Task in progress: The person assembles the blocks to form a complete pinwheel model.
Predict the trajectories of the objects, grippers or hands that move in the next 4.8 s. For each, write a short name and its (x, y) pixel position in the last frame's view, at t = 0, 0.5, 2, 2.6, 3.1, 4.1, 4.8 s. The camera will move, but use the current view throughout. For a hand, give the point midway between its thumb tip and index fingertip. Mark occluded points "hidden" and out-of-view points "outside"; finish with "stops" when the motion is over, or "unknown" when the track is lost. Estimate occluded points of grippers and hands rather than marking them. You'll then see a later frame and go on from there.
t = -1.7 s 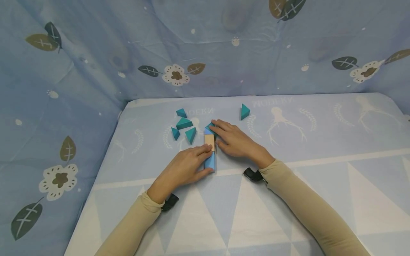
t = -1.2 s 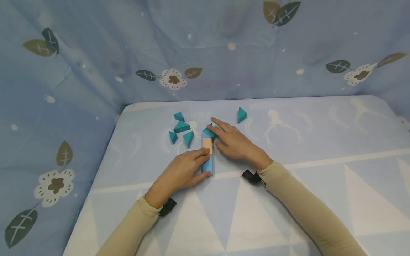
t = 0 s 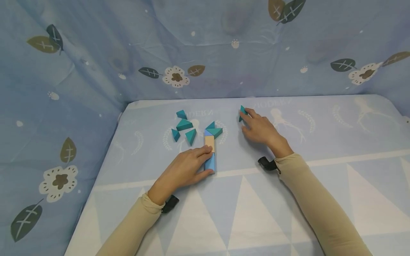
large teal triangular block: (242, 112) (238, 112) (222, 112) (217, 113) (216, 114) (213, 114) (212, 115)
right hand: (240, 118) (235, 117) (220, 120) (216, 121) unknown

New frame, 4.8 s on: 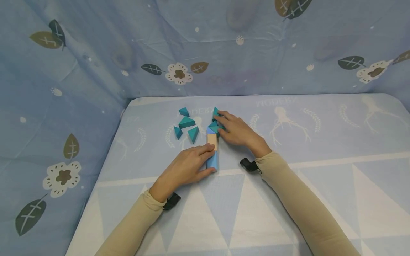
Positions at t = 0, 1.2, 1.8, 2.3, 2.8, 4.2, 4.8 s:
left hand: (213, 161) (213, 161) (213, 161) (213, 161) (213, 161) (212, 160) (193, 131)

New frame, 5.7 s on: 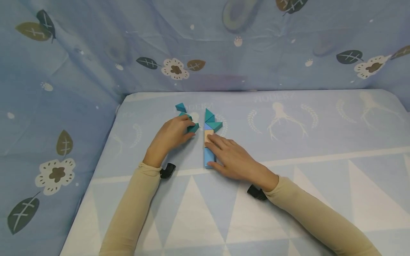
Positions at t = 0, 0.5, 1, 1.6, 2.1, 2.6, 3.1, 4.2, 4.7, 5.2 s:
large teal triangular block: (193, 128) (195, 127) (198, 126) (199, 125) (198, 122) (198, 121) (195, 119) (184, 128) stops
small teal triangular block: (181, 107) (181, 107) (181, 107) (181, 107) (181, 107) (181, 107) (181, 107) (183, 108) (185, 110) (191, 111)
left hand: (193, 131) (192, 131) (193, 128) (196, 132) (196, 128) (196, 126) (189, 117) (183, 114) (184, 112) (190, 115)

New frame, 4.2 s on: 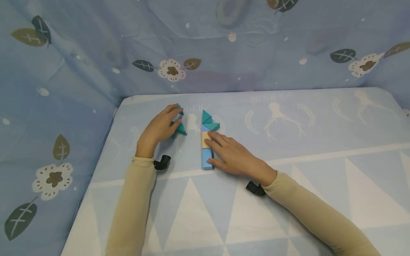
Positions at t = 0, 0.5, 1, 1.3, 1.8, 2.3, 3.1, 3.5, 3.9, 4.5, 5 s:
small teal triangular block: (180, 110) (182, 112) (188, 112) (189, 113) (192, 116) (196, 118) (200, 118) stops
left hand: (180, 115) (181, 113) (187, 117) (188, 118) (190, 120) (193, 121) (198, 123) (198, 123) (198, 124) (187, 121) (176, 121)

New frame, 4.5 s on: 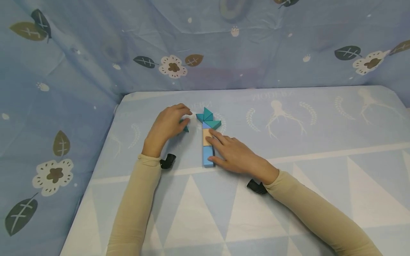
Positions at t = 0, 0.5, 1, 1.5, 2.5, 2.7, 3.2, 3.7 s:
left hand: (188, 118) (177, 118) (179, 122) (181, 124) (184, 121) stops

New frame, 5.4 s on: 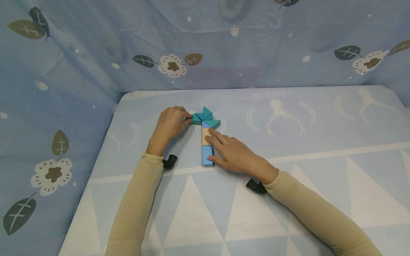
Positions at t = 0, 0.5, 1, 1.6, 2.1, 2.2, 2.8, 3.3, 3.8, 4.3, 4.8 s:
small teal triangular block: hidden hidden hidden hidden (171, 128) (171, 128) (172, 129) (178, 130) (186, 131) (190, 131) (192, 130)
left hand: (190, 119) (190, 119) (190, 119) (189, 119) (167, 125) (165, 126) (169, 129) (175, 131) (182, 133) (184, 133) (187, 132)

